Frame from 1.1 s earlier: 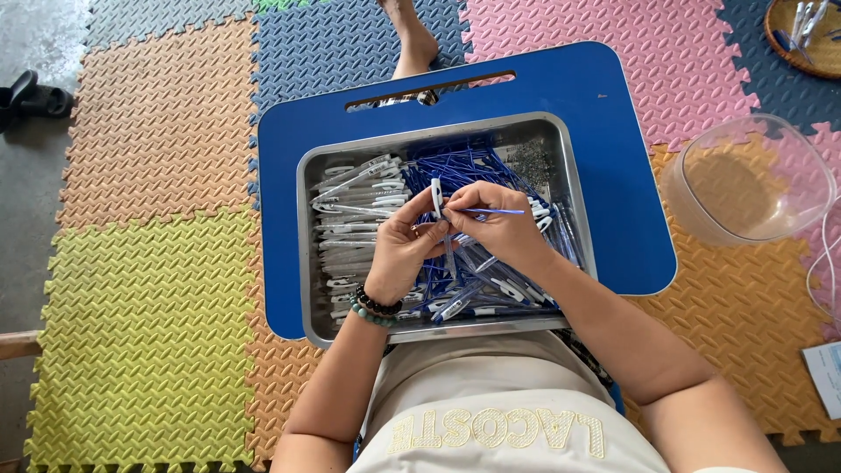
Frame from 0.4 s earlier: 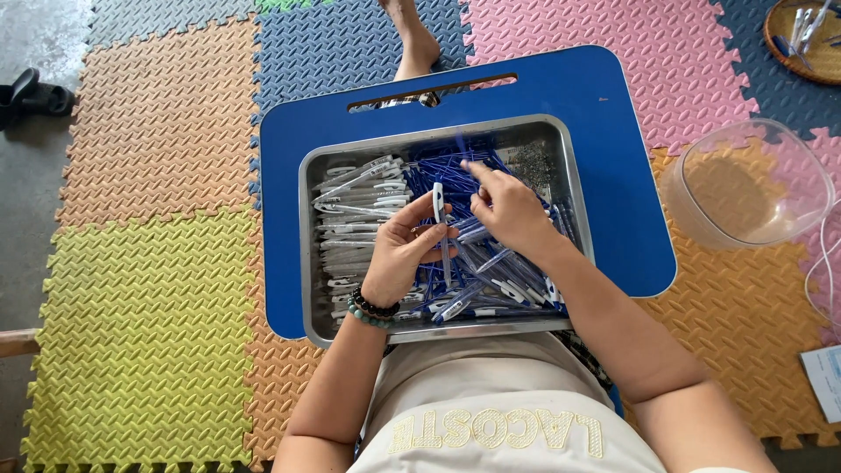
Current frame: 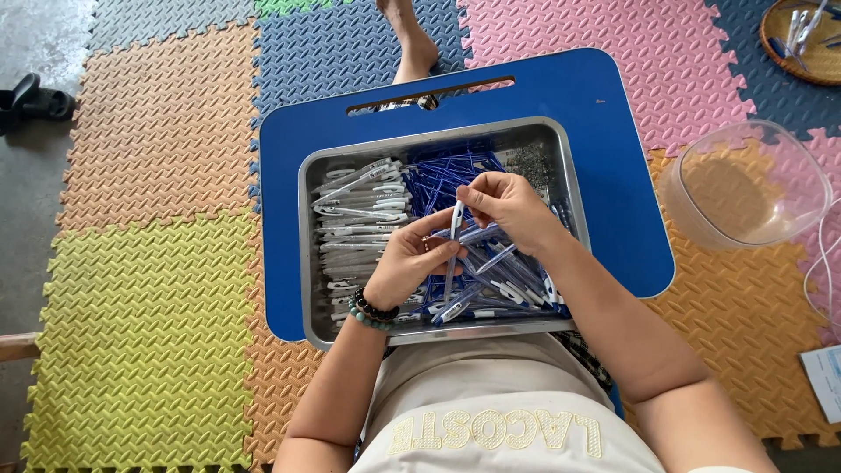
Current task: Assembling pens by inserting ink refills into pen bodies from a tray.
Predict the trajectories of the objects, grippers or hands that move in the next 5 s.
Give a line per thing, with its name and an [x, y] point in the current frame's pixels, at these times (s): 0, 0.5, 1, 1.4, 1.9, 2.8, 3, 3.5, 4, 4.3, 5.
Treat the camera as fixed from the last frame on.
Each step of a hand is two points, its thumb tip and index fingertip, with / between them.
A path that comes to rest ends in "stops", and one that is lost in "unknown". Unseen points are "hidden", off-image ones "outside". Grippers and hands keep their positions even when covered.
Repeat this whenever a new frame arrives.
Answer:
clear pen body with white clip: [453, 246] [449, 267] [444, 256] [415, 239] [354, 191] [345, 204] stops
thin blue ink refill: [466, 163] [468, 171] [471, 178] [508, 160] [552, 138] [552, 134] [554, 133] [476, 183] [480, 200] [485, 202] [496, 177]
clear pen body with white clip: hidden hidden hidden hidden hidden [473, 224] [451, 225] [440, 227] [442, 229] [442, 229] [452, 241]
left hand: [452, 248]/[451, 210] [453, 259]/[458, 218] [446, 246]/[446, 204] [419, 228]/[418, 197] [353, 207]/[364, 190] [467, 232]/[471, 216] [457, 231]/[455, 197] [443, 222]/[430, 188] [445, 224]/[431, 192] [446, 224]/[430, 193] [458, 234]/[448, 202]
right hand: [460, 187]/[466, 200] [544, 136]/[530, 138] [460, 192]/[459, 201] [507, 156]/[501, 164] [545, 136]/[544, 137] [545, 134]/[542, 135] [547, 134]/[544, 135] [442, 205]/[454, 195] [443, 214]/[453, 208] [443, 214]/[451, 210] [464, 181]/[460, 186]

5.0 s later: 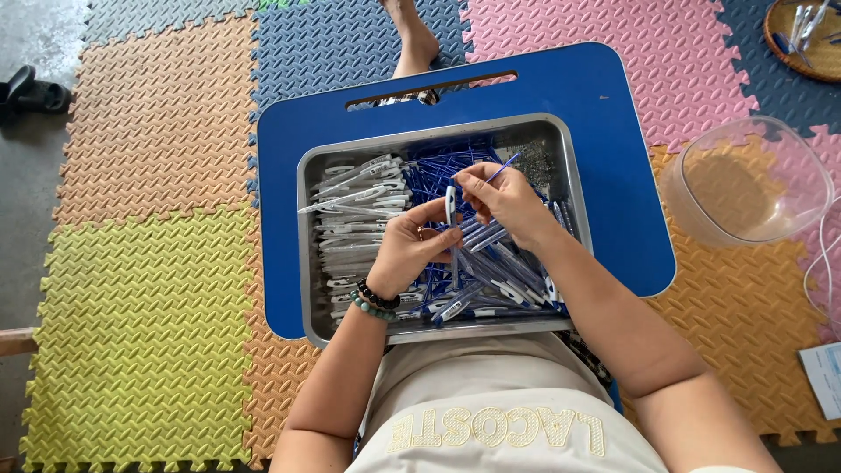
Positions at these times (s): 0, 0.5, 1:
thin blue ink refill: [497, 172] [530, 155] [481, 183]
clear pen body with white clip: [452, 236] [456, 258] [436, 247]
blue refill with plunger: [455, 183] [488, 163] hidden
left hand: [459, 229]/[448, 198] [462, 258]/[462, 222] [441, 229]/[438, 188]
right hand: [465, 176]/[461, 181] [504, 136]/[490, 141] [458, 173]/[481, 142]

